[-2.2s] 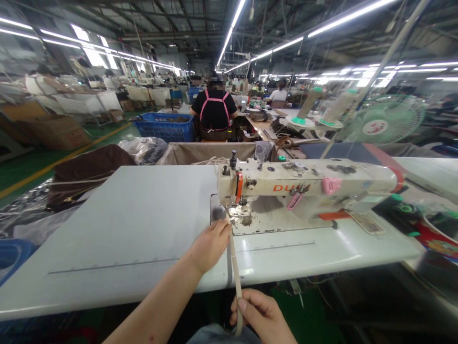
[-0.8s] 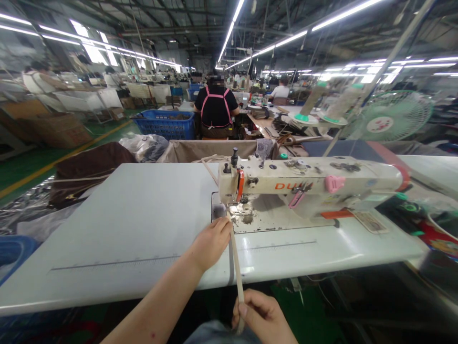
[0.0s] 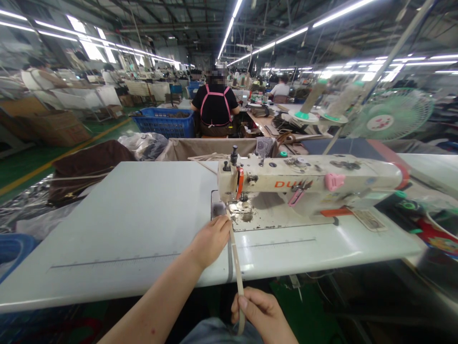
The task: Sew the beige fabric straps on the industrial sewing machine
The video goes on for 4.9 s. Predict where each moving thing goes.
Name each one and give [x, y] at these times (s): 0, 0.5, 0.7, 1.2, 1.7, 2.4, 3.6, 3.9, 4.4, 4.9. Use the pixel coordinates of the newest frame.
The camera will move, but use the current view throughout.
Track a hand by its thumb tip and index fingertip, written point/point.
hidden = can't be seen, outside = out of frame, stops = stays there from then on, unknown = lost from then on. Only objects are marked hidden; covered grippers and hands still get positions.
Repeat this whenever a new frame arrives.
beige fabric strap: [236, 259] [236, 258] [236, 258] [236, 253] [232, 239] [228, 214] [216, 169] [216, 169] hidden hidden
left hand: [229, 231]/[233, 225] [229, 232]/[233, 226] [229, 231]/[234, 225] [230, 232]/[232, 229] [228, 232]/[232, 228] [230, 231]/[232, 228] [227, 223]/[230, 221] [225, 221]/[228, 220] [224, 221]/[227, 221] [226, 225]/[229, 224]
right hand: [238, 295]/[232, 312] [238, 295]/[232, 311] [238, 293]/[234, 314] [238, 291]/[233, 310] [238, 293]/[234, 311] [235, 297]/[232, 312] [238, 294]/[235, 308] [257, 259]/[254, 268] [265, 233]/[271, 216] unknown

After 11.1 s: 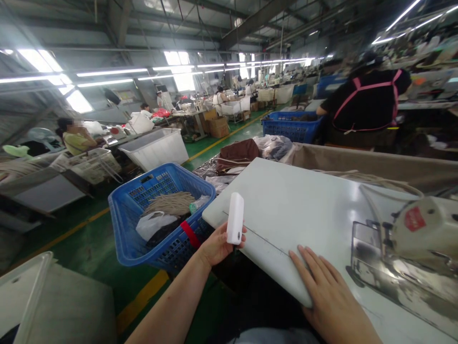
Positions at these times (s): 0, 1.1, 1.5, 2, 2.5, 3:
white power bank with black cable: [235, 219] [225, 230] [232, 228] [241, 229] [241, 234] [242, 238]
left hand: [228, 235]/[241, 222] [214, 225]/[239, 224] [241, 240]/[235, 224] [245, 249]/[228, 219] [236, 243]/[247, 244] [229, 252]/[250, 246]

